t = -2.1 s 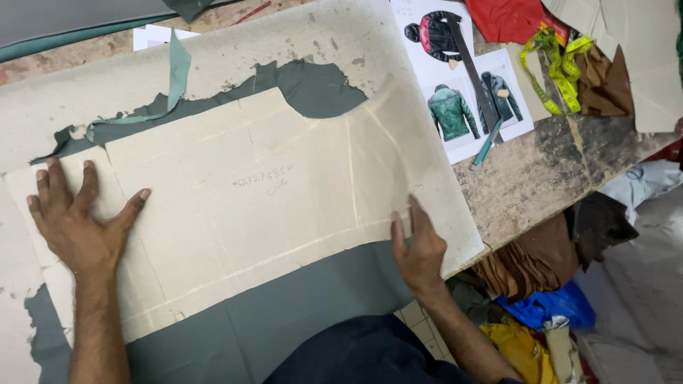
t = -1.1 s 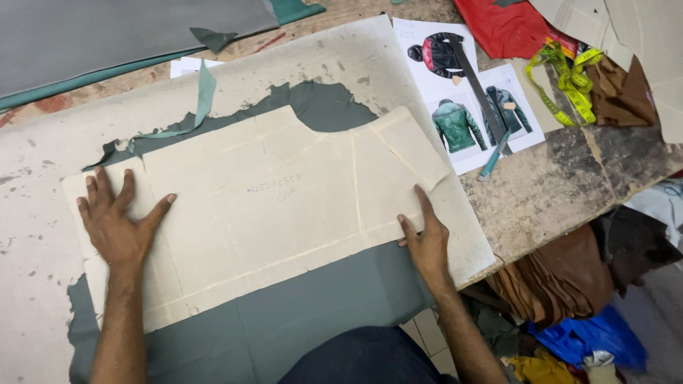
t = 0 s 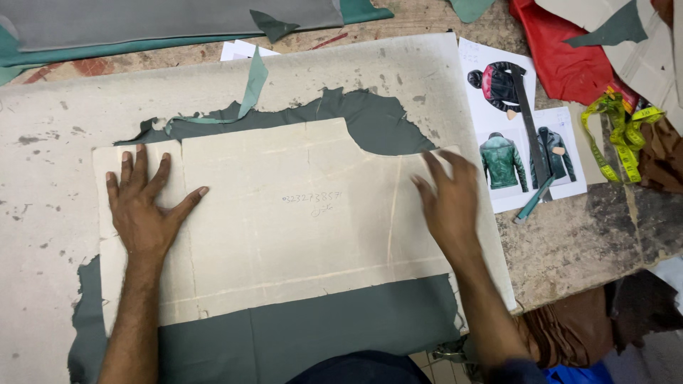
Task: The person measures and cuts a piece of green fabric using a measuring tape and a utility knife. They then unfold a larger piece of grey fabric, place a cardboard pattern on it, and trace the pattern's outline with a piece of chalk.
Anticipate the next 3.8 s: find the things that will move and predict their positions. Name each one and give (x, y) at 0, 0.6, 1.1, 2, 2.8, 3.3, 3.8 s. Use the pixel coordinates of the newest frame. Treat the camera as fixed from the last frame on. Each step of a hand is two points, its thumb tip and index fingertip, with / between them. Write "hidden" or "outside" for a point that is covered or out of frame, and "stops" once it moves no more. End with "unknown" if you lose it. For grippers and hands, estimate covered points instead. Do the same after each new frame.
right hand: (412, 180)/(425, 152) (342, 89)/(352, 86) (344, 106)/(339, 88) (315, 299)/(303, 278) (322, 301)/(312, 278) stops

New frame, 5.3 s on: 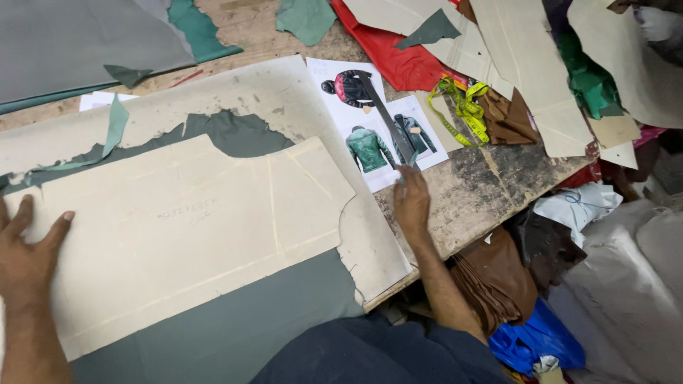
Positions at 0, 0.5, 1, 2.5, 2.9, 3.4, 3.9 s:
small piece of tailor's chalk: (415, 130) (401, 120) hidden (144, 142) (207, 118) (192, 123) (216, 146)
left hand: (70, 222)/(28, 212) (53, 223)/(2, 213) (51, 212)/outside stops
right hand: (395, 180)/(394, 164) (406, 122)/(398, 117) (128, 159)/(115, 149) (152, 141)/(142, 138) (208, 121)/(202, 114) (186, 128)/(186, 116) (219, 147)/(217, 143)

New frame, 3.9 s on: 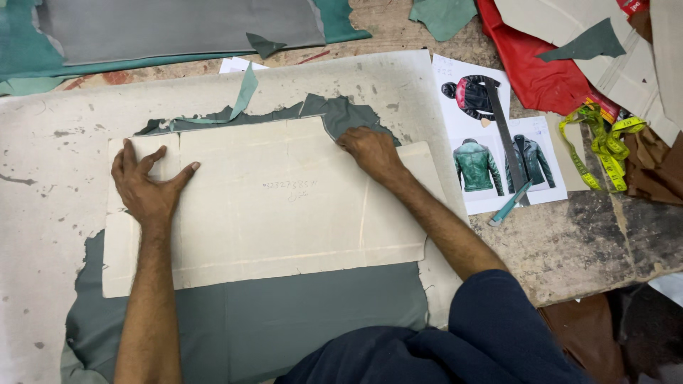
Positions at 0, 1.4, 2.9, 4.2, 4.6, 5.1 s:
small piece of tailor's chalk: (337, 143) (431, 172) (432, 184) (433, 188) stops
left hand: (197, 170)/(165, 157) (197, 169)/(163, 152) (200, 169)/(160, 139) (205, 174)/(163, 141) (207, 176)/(165, 143) (209, 179)/(165, 146)
right hand: (344, 147)/(343, 142) (431, 177)/(434, 168) (433, 189)/(437, 178) (435, 193)/(437, 183) stops

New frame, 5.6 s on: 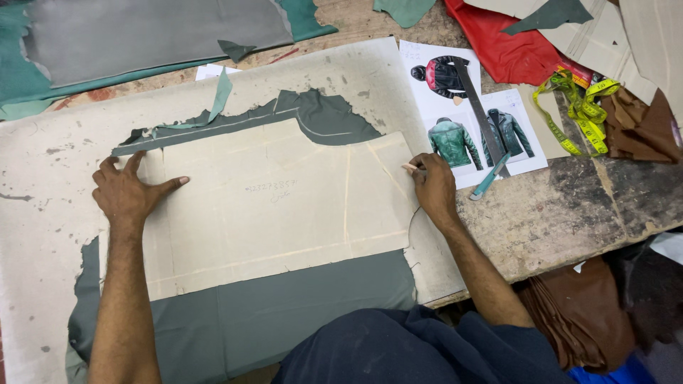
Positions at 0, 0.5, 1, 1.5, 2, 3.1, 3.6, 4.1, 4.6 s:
beige cardboard pattern: (259, 206) (256, 209) (256, 209) (256, 209) (256, 209) (256, 209) (256, 209) (238, 212) (239, 210)
small piece of tailor's chalk: (410, 166) (382, 160) (350, 141) (351, 135) (353, 233) (347, 247) (369, 284) (368, 261) (347, 259)
left hand: (187, 186)/(139, 158) (188, 187)/(142, 159) (190, 193)/(146, 167) (192, 195)/(148, 172) (191, 197)/(147, 172) (330, 269)/(329, 246) (320, 254)/(323, 244) (337, 275)/(326, 244) (332, 248)/(330, 246)
right hand: (413, 172)/(413, 164) (386, 165)/(387, 157) (347, 146)/(351, 136) (349, 140)/(352, 130) (354, 239)/(355, 222) (346, 253)/(351, 241) (370, 287)/(376, 274) (376, 266)/(376, 252) (347, 266)/(352, 255)

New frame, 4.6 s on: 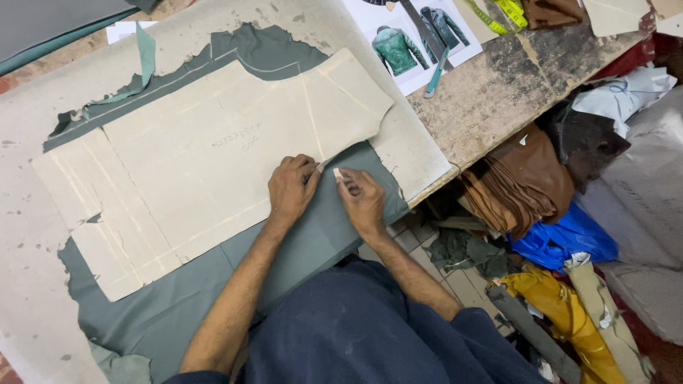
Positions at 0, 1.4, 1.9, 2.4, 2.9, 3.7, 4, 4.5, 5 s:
small piece of tailor's chalk: (337, 174) (335, 171) (362, 191) (346, 185) (340, 172) (334, 172) (323, 169) stops
right hand: (340, 180)/(341, 169) (336, 176)/(338, 167) (365, 197)/(367, 189) (349, 190)/(352, 182) (353, 173)/(348, 167) (347, 176)/(341, 170) (338, 168)/(330, 163) stops

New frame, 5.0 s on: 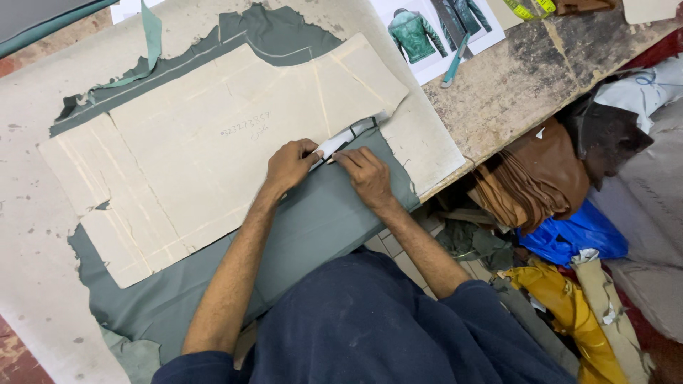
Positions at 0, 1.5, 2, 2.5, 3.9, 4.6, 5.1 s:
beige cardboard pattern: (222, 149) (235, 134) stops
small piece of tailor's chalk: (330, 161) (427, 157) (392, 154) (364, 147) (59, 107) (139, 210) (180, 223)
left hand: (321, 153)/(319, 155) (335, 184)/(335, 167) (337, 181)/(337, 164) (235, 214)/(212, 206) (141, 249)/(112, 242) (142, 266)/(114, 241) (138, 264)/(141, 241)
right hand: (342, 159)/(336, 155) (427, 156)/(427, 147) (397, 155)/(394, 145) (366, 153)/(356, 141) (62, 94)/(51, 103) (148, 200)/(133, 201) (184, 220)/(174, 216)

